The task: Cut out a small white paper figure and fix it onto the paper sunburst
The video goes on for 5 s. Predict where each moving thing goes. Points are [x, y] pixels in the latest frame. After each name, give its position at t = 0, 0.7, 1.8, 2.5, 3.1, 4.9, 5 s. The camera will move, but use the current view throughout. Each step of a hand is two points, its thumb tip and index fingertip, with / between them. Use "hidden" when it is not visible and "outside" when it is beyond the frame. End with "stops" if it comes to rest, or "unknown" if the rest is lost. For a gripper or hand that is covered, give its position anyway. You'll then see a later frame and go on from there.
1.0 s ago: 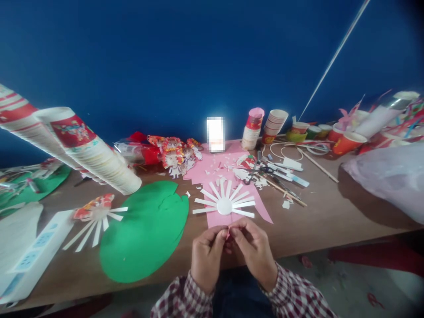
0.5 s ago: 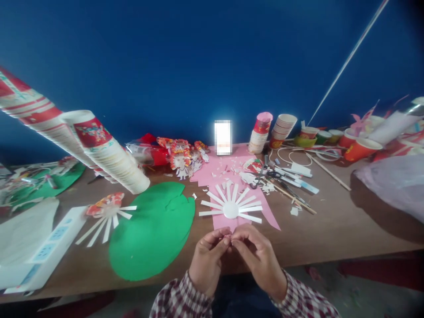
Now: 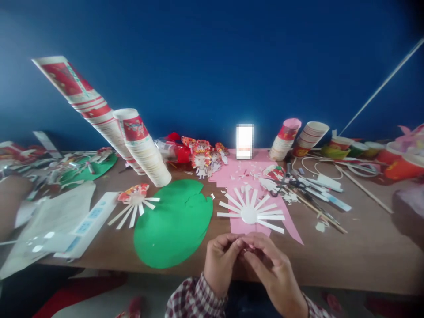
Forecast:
white paper sunburst: [249, 215] [249, 215] [249, 215] [249, 215] [243, 210] [233, 179] [238, 181]
small pink paper scrap: [244, 245] [251, 252] [263, 250] hidden hidden hidden hidden
left hand: [243, 240]/[247, 240] [245, 255]/[253, 251] [260, 258]/[260, 256] [256, 253]/[257, 246] [241, 226]/[238, 220] [232, 175]/[231, 177] [234, 178]/[232, 178]
right hand: [248, 252]/[243, 241] [254, 250]/[254, 251] [270, 253]/[267, 253] outside/[350, 315] [276, 226]/[276, 209] unknown

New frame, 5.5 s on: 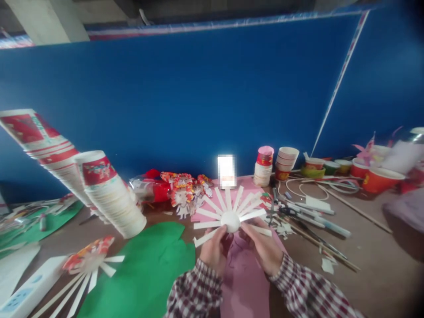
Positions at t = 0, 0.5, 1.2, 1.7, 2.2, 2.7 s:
white paper sunburst: [230, 221] [228, 224] [231, 225] [233, 225] [234, 222] [237, 258]
left hand: [226, 227]/[221, 225] [227, 228]/[223, 228] [229, 231]/[224, 229] [232, 231]/[227, 227] [229, 229]/[224, 226] [216, 267]/[213, 249]
right hand: [243, 223]/[241, 220] [241, 225]/[239, 223] [243, 223]/[242, 222] [247, 220]/[244, 219] [251, 216]/[249, 217] [264, 248]/[260, 236]

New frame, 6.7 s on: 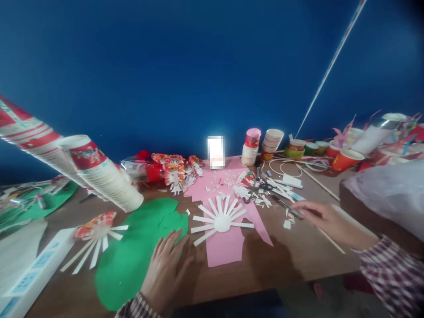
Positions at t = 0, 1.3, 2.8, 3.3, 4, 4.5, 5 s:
white paper sunburst: [222, 223] [222, 224] [225, 233] [229, 227] [229, 227] [229, 227] [234, 233]
thin wooden stick: [323, 231] hidden hidden [255, 195] [254, 190] [262, 188] [263, 189]
small white paper figure: hidden hidden hidden hidden hidden [249, 234] [258, 222]
left hand: [187, 258]/[189, 237] [204, 252]/[208, 234] [229, 273]/[233, 260] [196, 188]/[194, 191] [199, 180]/[197, 182] [240, 243]/[251, 237] [236, 236]/[227, 228]
right hand: [300, 209]/[293, 205] [253, 230]/[254, 226] [231, 208]/[235, 210] [255, 196]/[253, 189] [259, 194]/[255, 188] [265, 192]/[261, 188] [267, 194]/[267, 194]

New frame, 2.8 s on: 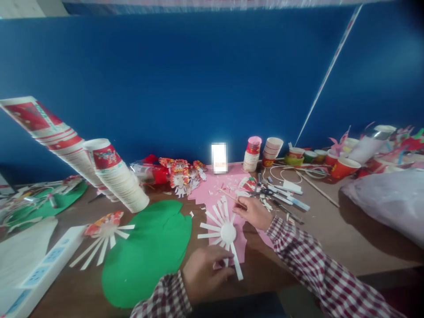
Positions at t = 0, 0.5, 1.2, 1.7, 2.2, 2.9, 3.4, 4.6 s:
thin wooden stick: hidden [256, 198] [254, 194] [260, 191] [261, 191] [258, 207] [257, 203] [263, 222]
small white paper figure: hidden hidden hidden [251, 236] [259, 225] stops
left hand: [231, 269]/[235, 258] [200, 190]/[198, 194] [203, 184]/[201, 186] [242, 243]/[252, 237] [238, 237]/[229, 230] [259, 294]/[254, 260] [224, 275]/[232, 269] [220, 243]/[222, 239]
right hand: [234, 209]/[237, 211] [257, 199]/[254, 193] [260, 198]/[256, 192] [265, 195]/[262, 192] [268, 198]/[267, 198] [258, 215]/[261, 212] [259, 215]/[259, 214] [254, 224]/[254, 225]

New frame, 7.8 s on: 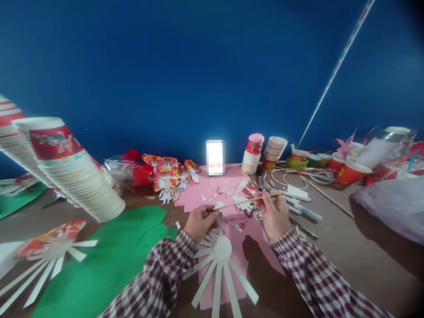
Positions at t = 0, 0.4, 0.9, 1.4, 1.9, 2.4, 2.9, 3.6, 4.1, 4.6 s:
thin wooden stick: [244, 201] [245, 202] [239, 209] [262, 220] [262, 217] [262, 219] [265, 217] [265, 217] [263, 220] [263, 222]
left hand: [219, 210]/[217, 209] [216, 207]/[216, 209] [220, 211]/[220, 212] [226, 216]/[226, 216] [226, 217]/[228, 216] [227, 218]/[229, 218] [225, 214]/[228, 219] [225, 215]/[227, 218] [225, 217]/[228, 220] [226, 219]/[227, 219]
right hand: [266, 192]/[268, 192] [260, 192]/[256, 199] [236, 218]/[238, 212] [234, 217]/[231, 217] [234, 217]/[230, 212] [235, 218]/[226, 214] [234, 218]/[226, 214] [231, 215]/[226, 213] [230, 216]/[228, 218] [230, 218]/[228, 220]

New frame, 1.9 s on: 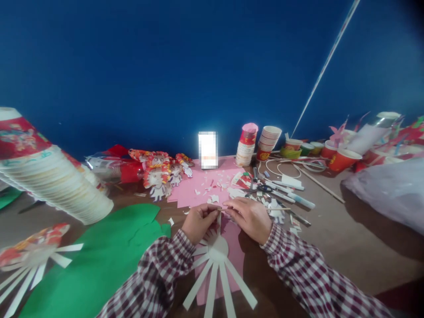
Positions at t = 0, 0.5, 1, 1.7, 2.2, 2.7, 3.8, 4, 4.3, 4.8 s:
thin wooden stick: [257, 208] [257, 211] [260, 209] [260, 209] [258, 211] [258, 214] [260, 215] [261, 215] [261, 215] [261, 219]
right hand: [229, 210]/[224, 206] [230, 211]/[220, 208] [228, 211]/[220, 208] [225, 209]/[221, 207] [225, 210]/[223, 212] stops

